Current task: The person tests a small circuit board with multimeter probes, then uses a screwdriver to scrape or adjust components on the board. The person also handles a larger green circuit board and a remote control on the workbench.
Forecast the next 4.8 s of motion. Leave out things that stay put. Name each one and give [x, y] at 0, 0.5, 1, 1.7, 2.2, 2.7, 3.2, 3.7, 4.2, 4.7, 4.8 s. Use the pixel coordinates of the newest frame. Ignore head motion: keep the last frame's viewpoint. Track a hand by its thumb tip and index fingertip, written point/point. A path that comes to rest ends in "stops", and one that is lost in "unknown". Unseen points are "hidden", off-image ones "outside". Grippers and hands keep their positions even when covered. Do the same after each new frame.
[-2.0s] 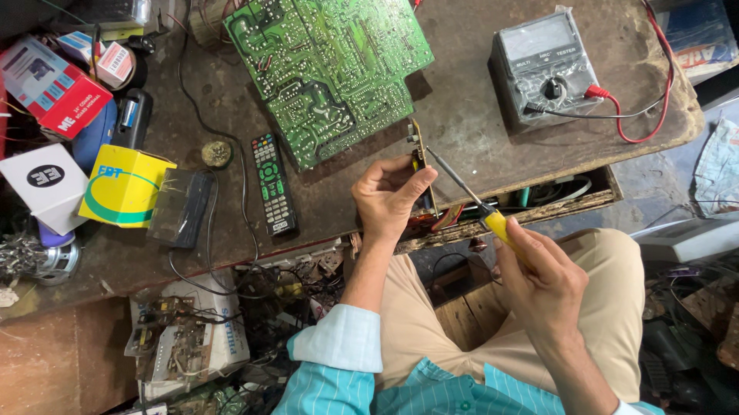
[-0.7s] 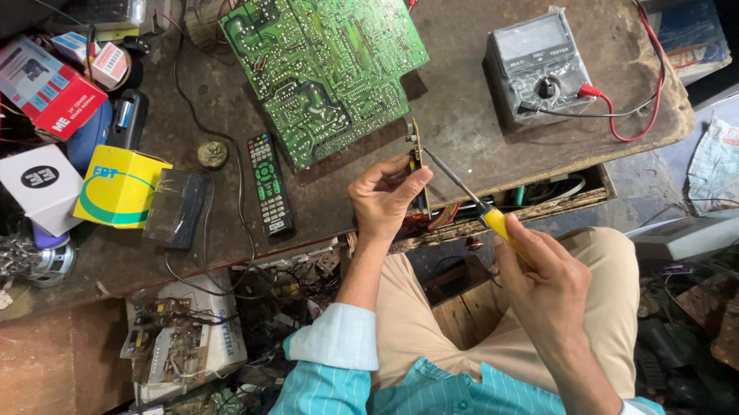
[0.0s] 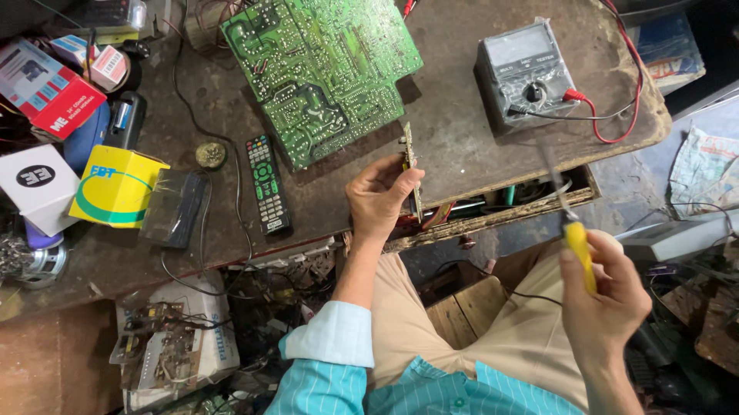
small narrow circuit board: [411, 167] [409, 167] [400, 171] [400, 173] [388, 239] [379, 305] [390, 295] stops
yellow-handled soldering iron: [573, 231] [563, 253] hidden hidden hidden hidden hidden hidden hidden hidden hidden
wooden tool drawer: [479, 209] [479, 209] [479, 209] [479, 209] [467, 209] [454, 263] stops
red and yellow handled cutting pliers: hidden hidden hidden hidden hidden [445, 299] [445, 299] [495, 298] [555, 272] [525, 256] [511, 250]
left hand: [414, 175]/[407, 158] [410, 173]/[405, 162] [400, 171]/[395, 163] [403, 175]/[396, 164] [385, 243]/[381, 228] [377, 304]/[371, 286] [391, 301]/[384, 283] [387, 302]/[382, 282] stops
right hand: [573, 251]/[590, 237] [548, 257]/[550, 250] [454, 232]/[454, 219] [456, 252]/[461, 246] [450, 240]/[455, 248] [461, 342]/[484, 353] [441, 293]/[462, 276] [500, 282]/[511, 274] [539, 289]/[568, 277] [543, 282]/[586, 270] [537, 273]/[549, 260]

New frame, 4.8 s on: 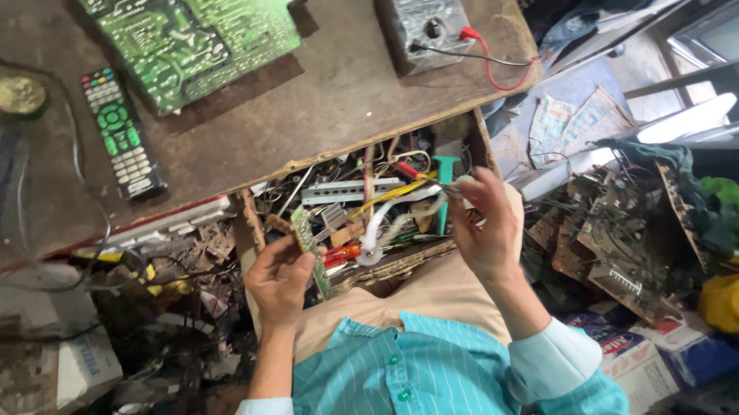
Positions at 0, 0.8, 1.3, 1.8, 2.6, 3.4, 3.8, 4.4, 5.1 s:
small narrow circuit board: [309, 251] [316, 242] [321, 235] [324, 240] [338, 246] [340, 246] [336, 245] [333, 245] [343, 242]
red and yellow handled cutting pliers: [430, 182] [489, 146] [450, 201] [381, 241] [379, 247] [378, 249] [383, 244] [376, 249] [376, 246]
right hand: [455, 198]/[469, 178] [514, 150]/[493, 119] [463, 209]/[433, 163] [389, 262]/[376, 194] [385, 265]/[372, 198] [382, 270]/[370, 218] [383, 264]/[373, 210] [381, 263]/[372, 211] [378, 262]/[373, 221]

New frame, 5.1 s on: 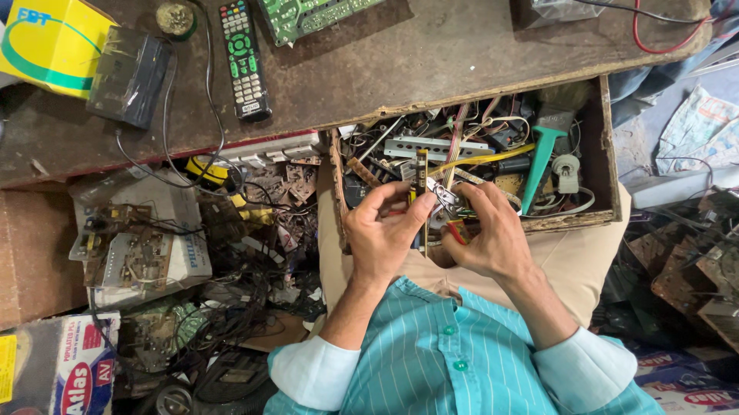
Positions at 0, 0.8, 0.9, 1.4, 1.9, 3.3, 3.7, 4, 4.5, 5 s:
small narrow circuit board: [423, 201] [434, 195] [447, 175] [492, 169] [488, 173] [465, 164] [459, 172] [456, 176] [453, 170] [462, 169]
red and yellow handled cutting pliers: [453, 217] [463, 213] [472, 210] [497, 203] [494, 205] [487, 192] [489, 200] [486, 203] stops
left hand: [427, 199]/[414, 185] [418, 182]/[415, 171] [419, 166]/[386, 124] [431, 157]/[406, 74] [429, 158]/[406, 75] [453, 146]/[462, 159] [442, 149]/[455, 155] [461, 166]/[470, 168] [462, 168]/[465, 167] [468, 170]/[467, 159]
right hand: [452, 231]/[457, 189] [457, 224]/[467, 185] [461, 219]/[475, 181] [479, 216]/[483, 180] [476, 217]/[481, 185] [475, 211]/[473, 173] [482, 211]/[498, 168] [481, 215]/[496, 170] [477, 215]/[499, 152] [475, 217]/[498, 151]

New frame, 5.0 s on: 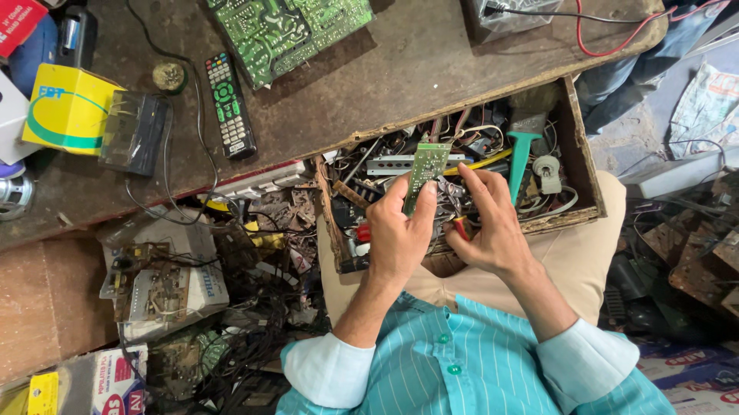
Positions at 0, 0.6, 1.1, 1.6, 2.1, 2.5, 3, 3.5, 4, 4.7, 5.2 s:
small narrow circuit board: [425, 184] [428, 182] [422, 185] [414, 189] [415, 190] [417, 190] [422, 190] [423, 189] [422, 190] [419, 189] [391, 182]
red and yellow handled cutting pliers: [456, 217] [455, 219] [455, 219] [457, 221] [457, 222] [457, 222] [454, 223] [449, 228] [448, 230] [447, 228] [471, 207]
left hand: [429, 185]/[430, 174] [431, 186]/[425, 168] [427, 186]/[421, 168] [421, 182]/[428, 180] [421, 185]/[428, 179] [423, 185]/[430, 183] [429, 187]/[433, 182] [427, 191]/[425, 173] [426, 190]/[423, 174] [426, 190]/[420, 174] [397, 177]/[406, 182]
right hand: [452, 228]/[463, 164] [441, 235]/[452, 187] [447, 231]/[461, 172] [452, 232]/[466, 168] [454, 231]/[468, 166] [452, 231]/[470, 166] [449, 233]/[467, 170] [441, 249]/[448, 185] [437, 253]/[438, 209] [434, 252]/[434, 231] [463, 231]/[473, 174]

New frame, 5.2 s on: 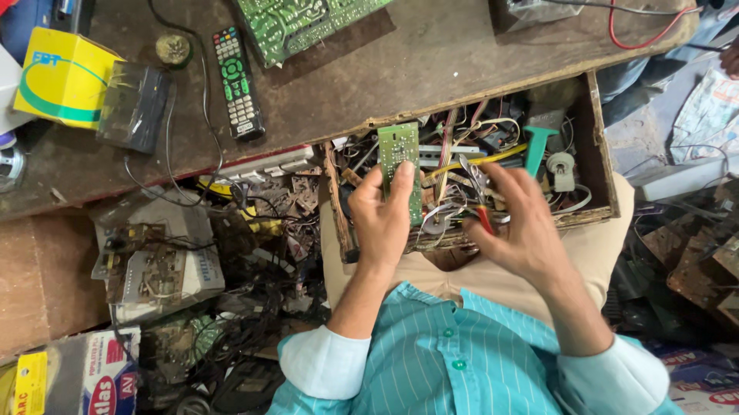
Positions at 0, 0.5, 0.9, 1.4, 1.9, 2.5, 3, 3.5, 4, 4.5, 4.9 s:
small narrow circuit board: [401, 173] [405, 182] [365, 191] [346, 208] [442, 216] [456, 204] [469, 204] [446, 218] [453, 254] [462, 245] [461, 250]
red and yellow handled cutting pliers: [483, 202] [478, 191] stops
left hand: [408, 168]/[416, 173] [390, 175]/[416, 181] [359, 183]/[375, 183] [324, 201]/[354, 197] [440, 244]/[430, 196] [444, 214]/[437, 201] [450, 210]/[450, 201] [430, 226]/[431, 215] [438, 252]/[441, 244] [450, 242]/[453, 242] [449, 242]/[456, 240]
right hand: [472, 226]/[484, 168] [433, 210]/[440, 170] [514, 202]/[526, 173] [570, 228]/[575, 213] [466, 219]/[460, 187] [466, 223]/[469, 193] [473, 228]/[478, 197] [446, 266]/[458, 199] [447, 288]/[446, 231] [454, 270]/[459, 227] [447, 273]/[465, 229]

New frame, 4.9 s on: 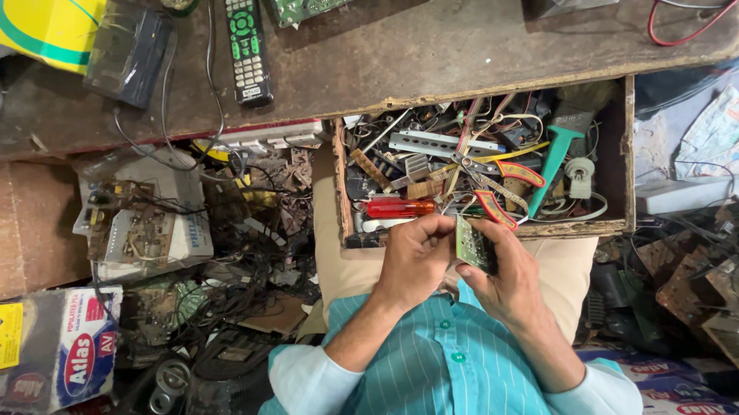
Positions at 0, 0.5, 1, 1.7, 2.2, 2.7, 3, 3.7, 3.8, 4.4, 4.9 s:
small narrow circuit board: [472, 244] [487, 227] [481, 234] [465, 233] [468, 244] [461, 243] [460, 244] [508, 249] [542, 239] [503, 170] [373, 40]
left hand: [460, 235]/[467, 233] [467, 233]/[474, 234] [459, 224]/[469, 231] [459, 237]/[464, 232] [450, 246]/[453, 240] [453, 249]/[445, 245] [455, 251]/[448, 248] [403, 217]/[405, 223] [336, 191]/[341, 191] [337, 199]/[341, 199] [312, 208]/[313, 207]
right hand: [455, 266]/[479, 223] [487, 245]/[490, 214] [501, 222]/[456, 220] [469, 247]/[470, 213] [456, 263]/[465, 220] [465, 268]/[454, 226] [464, 270]/[461, 222] [511, 262]/[495, 231] [556, 252]/[525, 220] [515, 150]/[507, 144] [362, 92]/[368, 69]

